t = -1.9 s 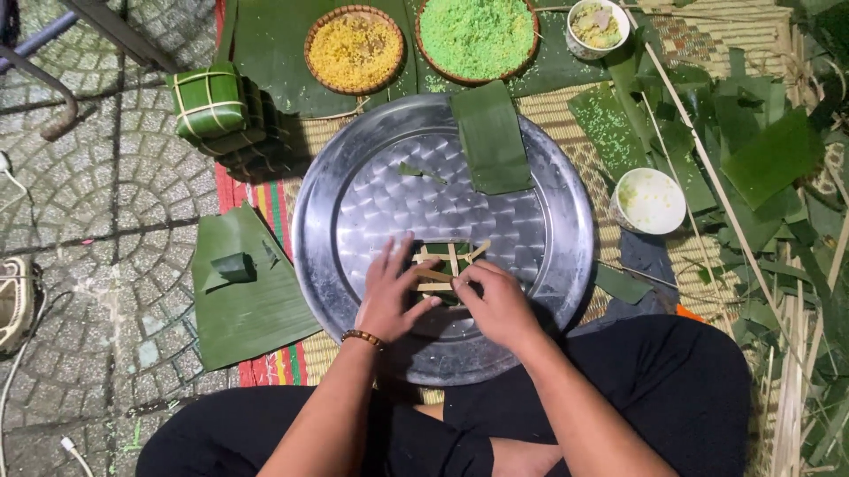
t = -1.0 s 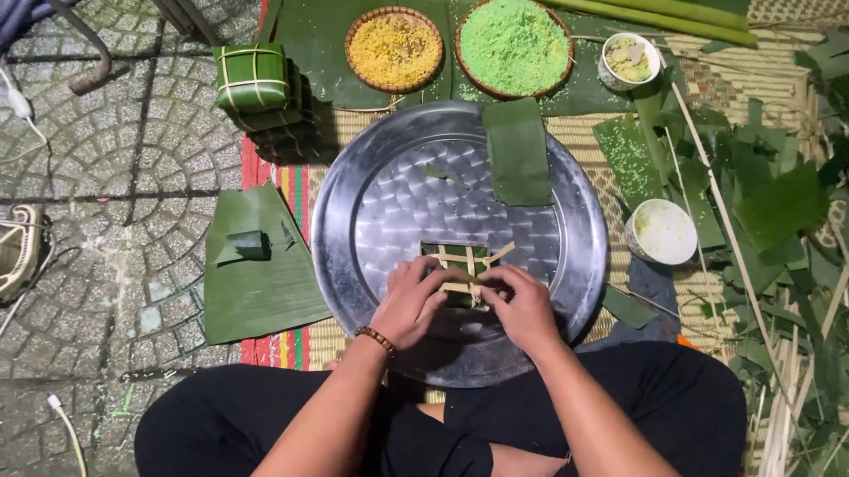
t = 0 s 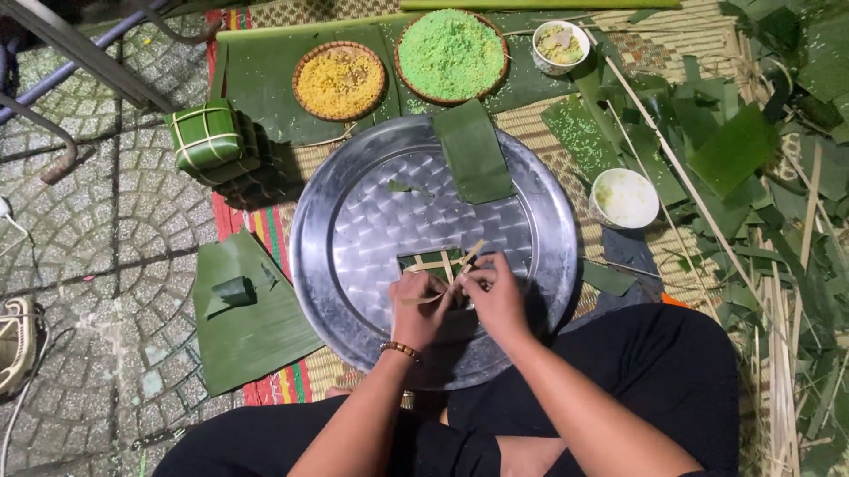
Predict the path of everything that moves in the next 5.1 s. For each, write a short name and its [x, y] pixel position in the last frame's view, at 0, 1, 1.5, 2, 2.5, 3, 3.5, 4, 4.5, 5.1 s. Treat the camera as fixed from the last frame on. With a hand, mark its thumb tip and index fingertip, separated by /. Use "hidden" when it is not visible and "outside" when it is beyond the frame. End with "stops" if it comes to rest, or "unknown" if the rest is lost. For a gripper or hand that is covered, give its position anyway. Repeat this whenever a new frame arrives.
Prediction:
left hand: [456, 288]/[441, 294] [459, 283]/[453, 283] [449, 282]/[445, 289] [452, 287]/[453, 286] [446, 281]/[446, 286] [448, 277]/[447, 280] [446, 273]/[444, 275] [446, 274]/[444, 270] [443, 271]/[439, 278] [436, 271]/[438, 273]
right hand: [466, 279]/[477, 267] [462, 283]/[453, 284] [457, 289]/[455, 278] [463, 289]/[456, 282] [456, 308]/[455, 277] [455, 304]/[461, 279] [461, 291]/[462, 290] [461, 293]/[465, 289] [455, 290]/[452, 287] [467, 290]/[472, 288]

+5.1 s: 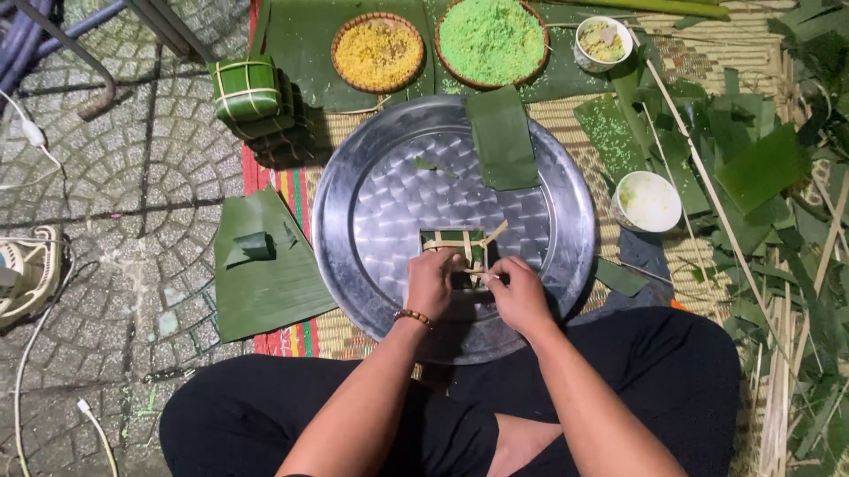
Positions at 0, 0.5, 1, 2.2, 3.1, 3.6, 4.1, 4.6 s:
left hand: [459, 257]/[460, 260] [459, 276]/[457, 279] [449, 276]/[449, 266] [463, 275]/[465, 269] [469, 273]/[468, 278] [467, 273]/[463, 273] [460, 273]/[457, 271] [458, 284]/[461, 266]
right hand: [486, 280]/[491, 280] [478, 270]/[475, 270] [471, 275]/[481, 273] [477, 274]/[487, 262] [482, 274]/[485, 269] [474, 278]/[470, 275] [480, 272]/[477, 269] [468, 272]/[466, 265]

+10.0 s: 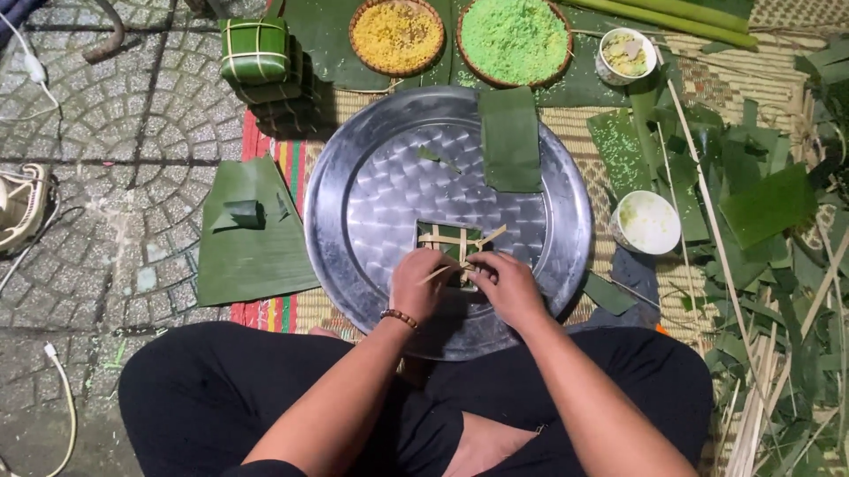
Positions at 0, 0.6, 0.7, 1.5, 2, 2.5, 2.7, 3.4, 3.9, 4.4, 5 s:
left hand: [453, 268]/[453, 271] [458, 274]/[453, 257] [460, 273]/[456, 262] [458, 270]/[455, 264] [455, 265]/[456, 264] [451, 267]/[444, 261] [437, 261]/[433, 261] [450, 261]/[448, 261] [458, 264]/[455, 258] stops
right hand: [474, 277]/[471, 262] [473, 274]/[471, 267] [472, 277]/[471, 270] [478, 270]/[473, 263] [471, 268]/[465, 256] [471, 269]/[473, 262] [477, 267]/[484, 265] [475, 262]/[477, 268] [472, 270]/[464, 262] [482, 256]/[476, 257] [474, 269]/[474, 248]

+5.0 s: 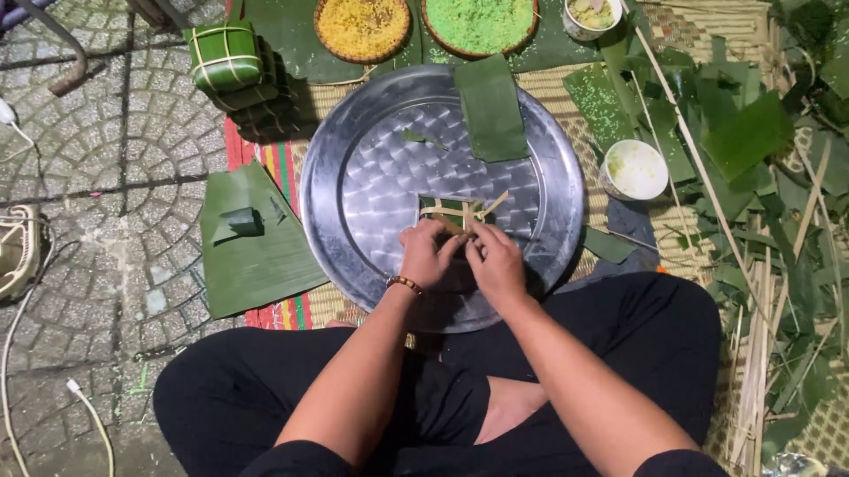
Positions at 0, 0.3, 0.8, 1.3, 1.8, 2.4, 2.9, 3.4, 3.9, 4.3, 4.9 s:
right hand: [470, 244]/[468, 223] [470, 241]/[462, 229] [471, 240]/[470, 218] [474, 231]/[470, 226] [475, 233]/[469, 225] [469, 238]/[475, 222] [470, 237]/[478, 220] [478, 241]/[488, 241] [480, 238]/[483, 241] [477, 243]/[477, 242] [485, 227]/[486, 231]

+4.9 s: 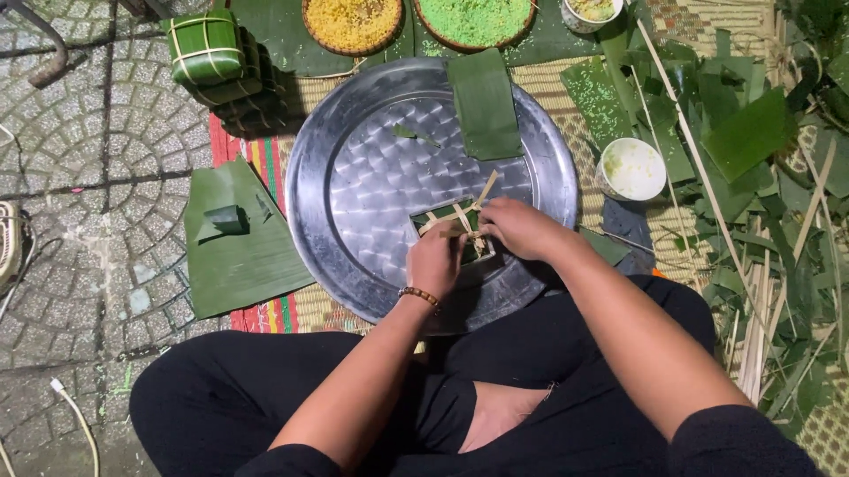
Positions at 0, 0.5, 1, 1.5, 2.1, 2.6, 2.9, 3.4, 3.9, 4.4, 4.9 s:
left hand: [463, 239]/[458, 232] [468, 233]/[460, 234] [465, 233]/[459, 229] [468, 229]/[468, 232] [470, 236]/[465, 234] [460, 230]/[457, 226] [462, 237]/[459, 230] [458, 231]/[456, 229] [477, 240]/[474, 241] [474, 238]/[455, 219] [471, 233]/[461, 236]
right hand: [483, 225]/[485, 229] [488, 224]/[488, 227] [480, 214]/[479, 226] [482, 225]/[474, 220] [485, 230]/[482, 229] [478, 223]/[478, 216] [475, 232]/[474, 227] [487, 234]/[486, 225] [482, 224]/[478, 217] [478, 237]/[473, 226] [475, 240]/[485, 210]

